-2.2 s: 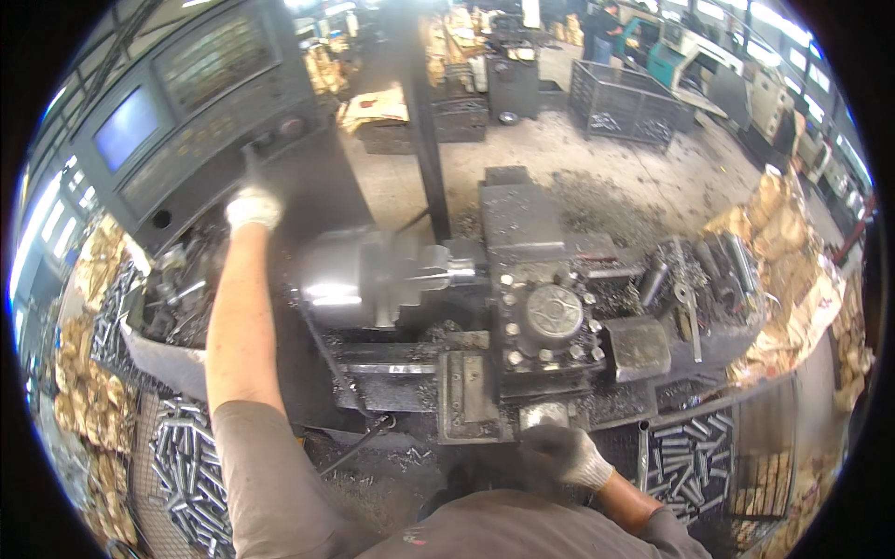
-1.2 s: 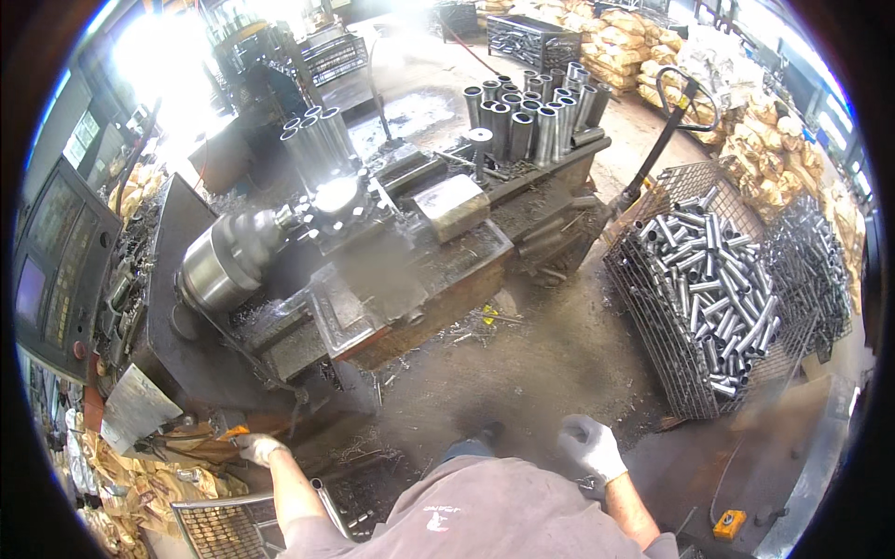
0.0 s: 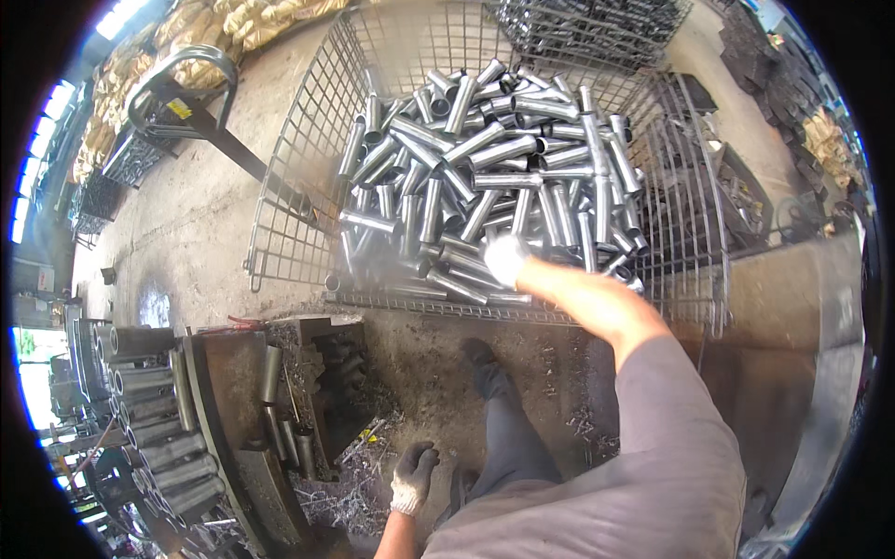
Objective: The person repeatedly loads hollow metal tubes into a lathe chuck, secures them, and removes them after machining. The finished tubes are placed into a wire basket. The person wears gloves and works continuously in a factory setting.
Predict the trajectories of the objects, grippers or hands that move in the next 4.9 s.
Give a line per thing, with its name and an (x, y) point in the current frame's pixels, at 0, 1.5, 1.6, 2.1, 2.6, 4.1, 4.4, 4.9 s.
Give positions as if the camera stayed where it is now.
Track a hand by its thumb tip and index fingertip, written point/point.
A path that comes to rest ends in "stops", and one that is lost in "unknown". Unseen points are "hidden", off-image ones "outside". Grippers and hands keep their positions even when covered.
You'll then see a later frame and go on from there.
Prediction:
left hand: (430, 454)/(431, 447) outside outside outside outside outside outside outside
right hand: (496, 264)/(493, 252) outside outside outside outside outside outside outside

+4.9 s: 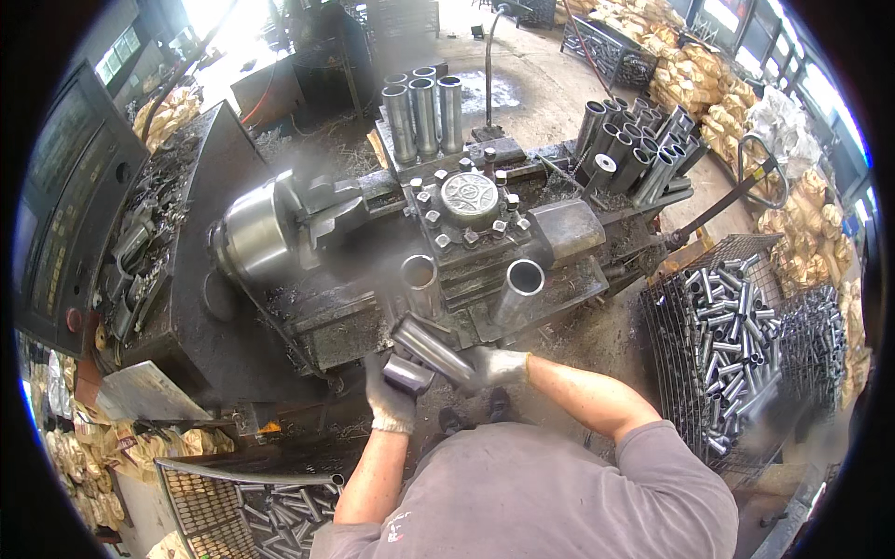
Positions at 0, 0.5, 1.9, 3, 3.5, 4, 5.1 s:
hollow steel tube: (435, 351) (551, 305) (526, 285) (526, 285) (526, 285) (527, 284) (484, 444)
hollow steel tube: (422, 286) (422, 286) (422, 286) (422, 286) (422, 286) (419, 293) (506, 303)
hollow steel tube: (517, 293) (486, 317) (319, 244) (364, 196) (369, 193) (369, 193) hidden
split metal clamping sleeve: (407, 375) (414, 340) (376, 243) hidden hidden hidden hidden
left hand: (364, 354)/(396, 346) (498, 341)/(463, 300) (351, 292)/(353, 285) (260, 454)/(278, 456) (111, 297)/(82, 285) (428, 320)/(387, 280) (496, 546)/(491, 546)
right hand: (451, 392)/(451, 373) (533, 329)/(519, 291) (393, 262)/(332, 201) (382, 207)/(374, 189) (532, 156)/(524, 139) (524, 320)/(533, 274) (499, 456)/(479, 441)

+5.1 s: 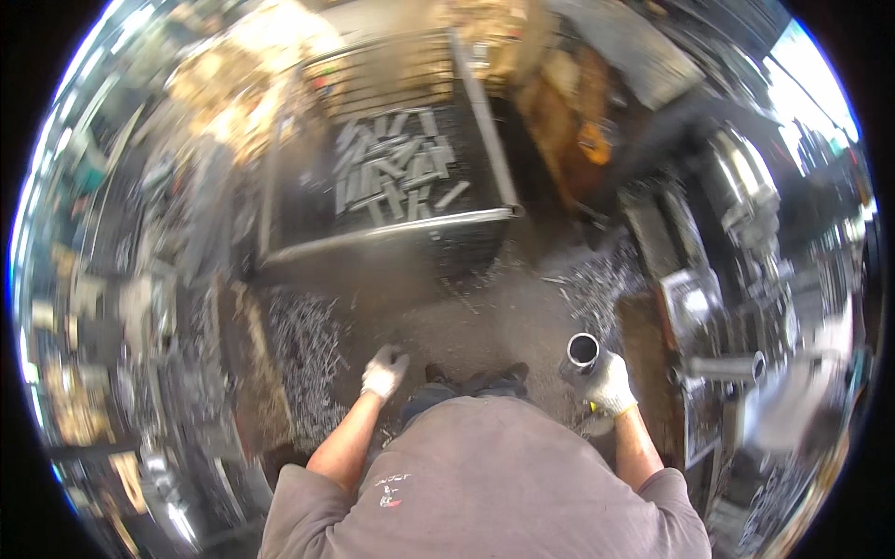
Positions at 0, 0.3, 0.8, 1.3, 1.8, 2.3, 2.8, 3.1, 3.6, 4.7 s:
hollow steel tube: hidden hidden (140, 439) (140, 439) (140, 439) (155, 440) (145, 419) (85, 358) (78, 428) (222, 444)
hollow steel tube: (580, 356) (393, 328) (191, 375) (176, 385) (176, 385) (176, 385) (176, 385) (176, 385) (177, 356) (205, 365)
split metal clamping sleeve: hidden hidden hidden hidden hidden hidden (151, 408) hidden hidden (240, 431)
left hand: (409, 361)/(402, 355) (350, 482)/(355, 482) outside outside (201, 514)/(188, 526) (170, 500)/(160, 520) (174, 502)/(164, 522) (177, 507)/(165, 525) (195, 367)/(174, 367) (221, 435)/(229, 438)
right hand: (563, 372)/(577, 352) (397, 350)/(387, 317) (208, 390)/(196, 375) (135, 371)/(129, 378) (143, 434)/(148, 436) (173, 429)/(169, 425) (155, 390)/(150, 382) (106, 368)/(85, 351) (107, 429)/(77, 410) (255, 440)/(261, 419)

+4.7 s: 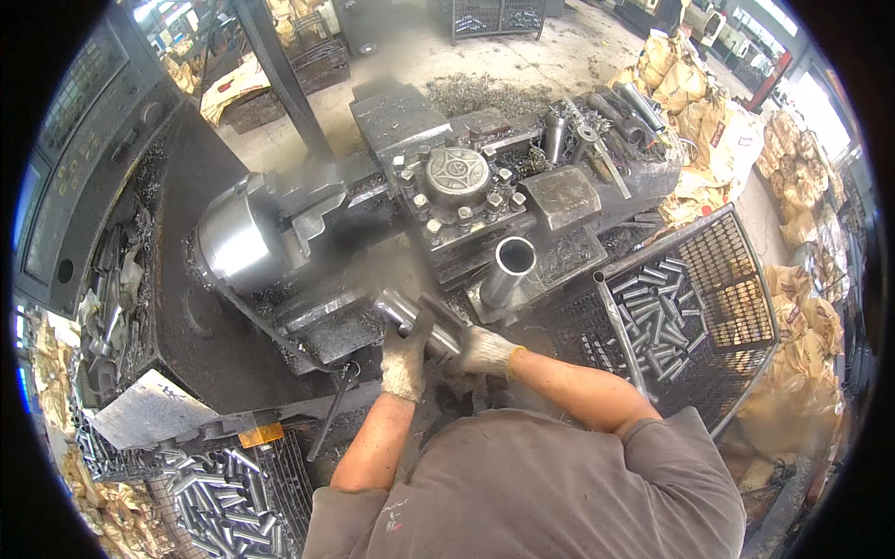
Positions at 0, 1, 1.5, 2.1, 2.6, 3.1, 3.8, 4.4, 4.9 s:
hollow steel tube: (508, 271) (399, 375) (416, 318) (360, 119) (363, 182) (353, 181) (359, 179) (359, 179) hidden
split metal clamping sleeve: (438, 335) (427, 309) (408, 306) (375, 117) hidden hidden hidden hidden hidden
left hand: (423, 313)/(410, 308) (361, 331)/(392, 333) (366, 309)/(389, 289) (377, 269)/(371, 258) (328, 432)/(328, 432) (266, 457)/(282, 455) (223, 414)/(201, 413) (180, 180)/(150, 162) (507, 539)/(511, 537)
right hand: (444, 371)/(461, 357) (434, 326)/(435, 299) (409, 343)/(421, 316) (403, 139)/(388, 110) (384, 202)/(385, 184) (371, 201)/(361, 188) (443, 291)/(421, 265) (480, 346)/(468, 326) (434, 445)/(416, 442)

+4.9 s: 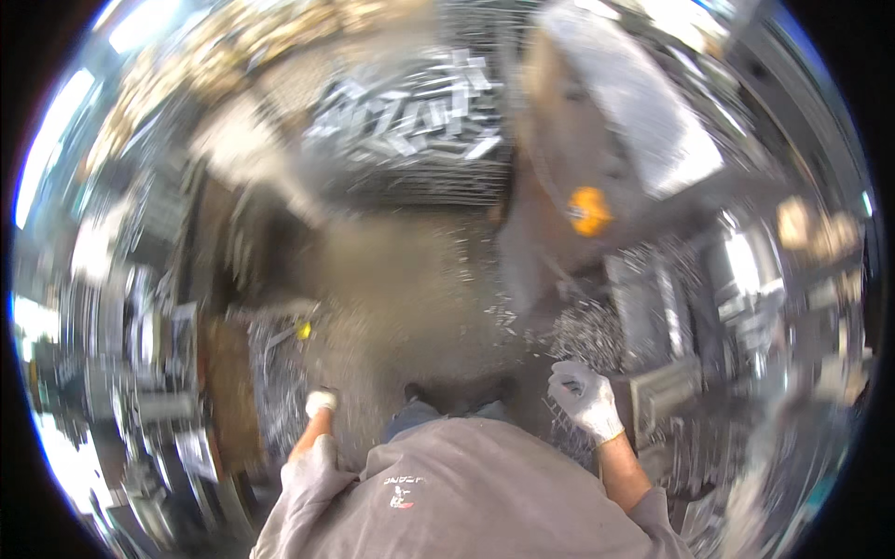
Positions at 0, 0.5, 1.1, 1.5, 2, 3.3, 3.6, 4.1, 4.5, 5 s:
hollow steel tube: hidden (147, 417) (147, 417) (147, 417) (151, 411) (186, 466) (179, 462) (162, 459) stops
hollow steel tube: hidden hidden hidden (131, 453) (131, 453) (108, 402) (79, 390) (187, 484) (184, 463) (154, 399)
split metal clamping sleeve: hidden hidden hidden hidden hidden (118, 392) (89, 371) (210, 462) (235, 478) (206, 464)
left hand: (335, 396)/(333, 398) (338, 506)/(341, 503) outside (289, 556)/(293, 550) (177, 398)/(169, 404) (190, 445)/(190, 454) (185, 447)/(176, 460) (194, 473)/(200, 467) (225, 488)/(221, 475) (193, 457)/(183, 477)
right hand: (550, 386)/(554, 368) (312, 385)/(309, 370) (175, 353)/(170, 349) (107, 393)/(100, 393) (121, 433)/(119, 429) (128, 393)/(119, 390) (101, 395)/(75, 376) (220, 469)/(205, 451) (220, 462)/(215, 452) (195, 412)/(182, 394)

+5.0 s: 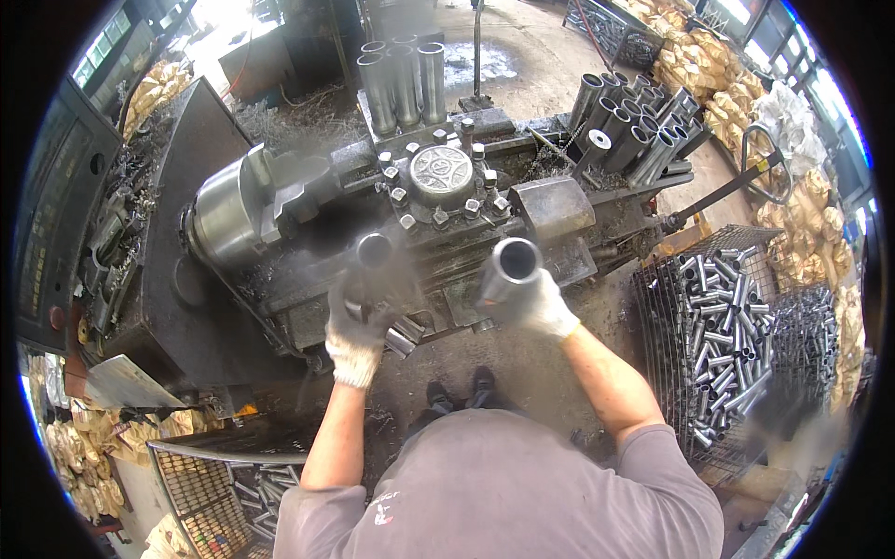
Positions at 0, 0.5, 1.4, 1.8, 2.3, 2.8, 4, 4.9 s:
hollow steel tube: (371, 268) (327, 296) (314, 171) (357, 172) (350, 160) (349, 167) (349, 167) hidden
hollow steel tube: (509, 273) (485, 284) (485, 284) (485, 284) (485, 284) (485, 284) (485, 284) outside
split metal clamping sleeve: (401, 334) (386, 337) (340, 163) hidden hidden hidden hidden hidden
left hand: (401, 308)/(347, 277) (289, 291)/(296, 277) (313, 275)/(313, 266) (319, 402)/(321, 400) (248, 441)/(264, 434) (241, 432)/(254, 432) (412, 446)/(406, 442) outside
right hand: (480, 310)/(491, 273) (414, 371)/(413, 351) (376, 188)/(340, 139) (386, 189)/(378, 171) (369, 191)/(374, 178) (374, 155)/(368, 126) (520, 292)/(517, 257) outside

